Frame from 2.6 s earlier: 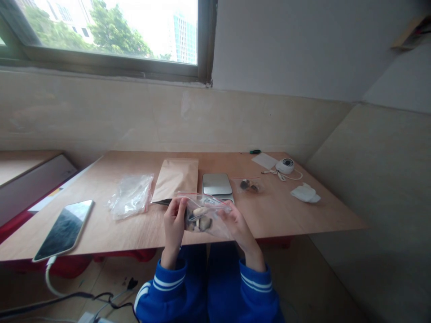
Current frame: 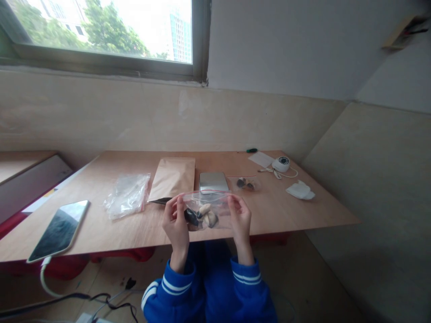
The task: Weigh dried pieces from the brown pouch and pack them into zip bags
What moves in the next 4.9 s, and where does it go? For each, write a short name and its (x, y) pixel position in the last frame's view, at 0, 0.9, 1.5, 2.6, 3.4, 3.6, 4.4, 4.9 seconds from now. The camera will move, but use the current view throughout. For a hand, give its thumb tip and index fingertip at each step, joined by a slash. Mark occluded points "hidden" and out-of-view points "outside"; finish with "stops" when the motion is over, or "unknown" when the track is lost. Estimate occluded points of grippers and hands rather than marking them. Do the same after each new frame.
left hand: (182, 199)/(183, 197) (177, 201)/(180, 202) (183, 202)/(184, 205) (187, 204)/(186, 201) (187, 204)/(187, 206) (189, 206)/(187, 203) (191, 205)/(191, 206) (191, 207)/(192, 207)
right hand: (230, 197)/(226, 195) (233, 197)/(230, 198) (224, 198)/(222, 196) (221, 198)/(220, 193) (221, 199)/(219, 201) (221, 199)/(217, 196) (216, 202)/(215, 202) (217, 205)/(215, 205)

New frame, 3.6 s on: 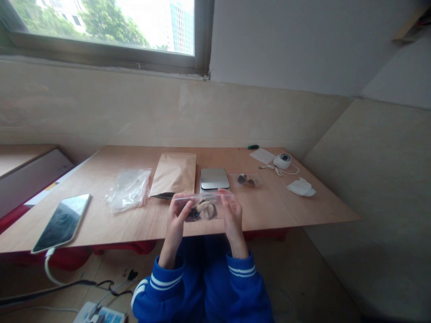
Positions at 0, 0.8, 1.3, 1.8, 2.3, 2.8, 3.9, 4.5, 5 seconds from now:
clear zip bag of dried pieces: (203, 207) (203, 209) (203, 210) (202, 212) (201, 212) (203, 214) (204, 214) (202, 213) (196, 215)
left hand: (190, 201)/(188, 198) (192, 200)/(192, 201) (192, 202)/(193, 202) (197, 204)/(197, 205) (194, 202)/(195, 202) (197, 205)/(198, 201) (202, 206)/(201, 205) (198, 204)/(199, 204) (173, 197)/(181, 204)
right hand: (222, 195)/(218, 192) (217, 198)/(216, 198) (218, 200)/(216, 200) (217, 199)/(212, 201) (211, 199)/(210, 202) (213, 204)/(209, 204) (205, 204)/(204, 202) (208, 201)/(203, 203) (224, 196)/(200, 204)

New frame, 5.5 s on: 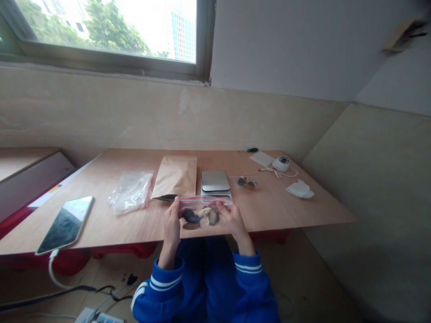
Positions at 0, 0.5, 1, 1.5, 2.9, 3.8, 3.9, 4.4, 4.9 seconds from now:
clear zip bag of dried pieces: (202, 214) (252, 187) (245, 181) (240, 173) stops
left hand: (179, 197)/(189, 202) (160, 201)/(170, 201) (165, 203)/(167, 192) (168, 190)/(171, 186) (177, 182)/(176, 180) (168, 178)/(167, 176) (168, 179)/(166, 177) (162, 176)/(160, 174) (157, 179)/(155, 177)
right hand: (218, 201)/(212, 203) (258, 175)/(267, 172) (236, 184)/(244, 174) (195, 193)/(187, 191) (186, 195)/(178, 193) (215, 174)/(213, 171) (213, 175)/(210, 172) (213, 176)/(208, 175) (193, 186)/(187, 181)

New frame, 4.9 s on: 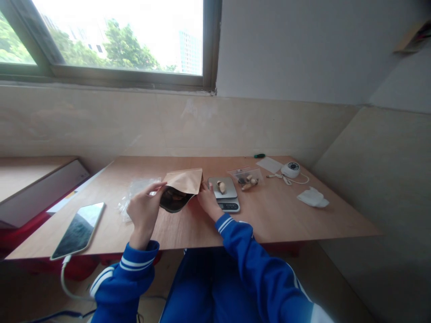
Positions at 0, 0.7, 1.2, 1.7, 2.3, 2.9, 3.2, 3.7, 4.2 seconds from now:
dark and pale round dried pieces: (222, 187) (213, 194) (218, 188) stops
brown and tan dried pieces: hidden hidden hidden hidden (194, 203) (228, 180) (226, 184) stops
left hand: (164, 187)/(162, 184) (169, 187)/(167, 186) (174, 195)/(173, 192) (175, 196)/(174, 193) (172, 191)/(171, 188) (172, 193)/(171, 191) stops
right hand: (199, 193)/(193, 188) (216, 197)/(206, 196) (182, 207)/(176, 202) unknown

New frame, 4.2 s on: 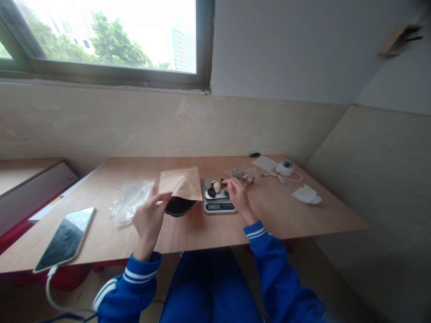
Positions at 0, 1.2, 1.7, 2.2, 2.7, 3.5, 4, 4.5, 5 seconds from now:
dark dried pieces: hidden hidden hidden hidden (187, 213) (222, 190) (223, 193) stops
left hand: (169, 197)/(168, 194) (178, 201)/(177, 197) (174, 200)/(174, 197) (176, 201)/(175, 198) (171, 200)/(170, 196) (171, 200)/(170, 197) (171, 200)/(169, 197) (171, 201)/(169, 198) (175, 202)/(173, 198)
right hand: (229, 184)/(222, 185) (187, 206)/(181, 203) (191, 216)/(182, 216) (193, 214)/(187, 214) (195, 210)/(187, 207) (223, 191)/(218, 189) (224, 202)/(217, 197) (232, 199)/(224, 194) (191, 221)/(181, 216)

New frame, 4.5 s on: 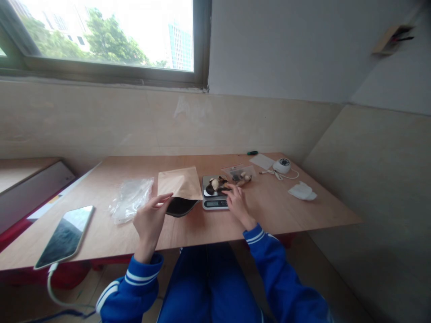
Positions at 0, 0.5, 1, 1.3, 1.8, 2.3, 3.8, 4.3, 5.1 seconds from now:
left hand: (169, 198)/(168, 195) (173, 199)/(172, 196) (173, 200)/(172, 197) (165, 201)/(165, 199) (144, 201)/(145, 196) (147, 205)/(148, 201) (173, 194)/(175, 191) stops
right hand: (230, 196)/(222, 192) (190, 218)/(179, 213) (182, 209)/(173, 205) (177, 232)/(172, 229) (196, 229)/(189, 232) (225, 197)/(223, 191) (185, 206)/(180, 198) (177, 205)/(171, 202) (176, 202)/(172, 201)

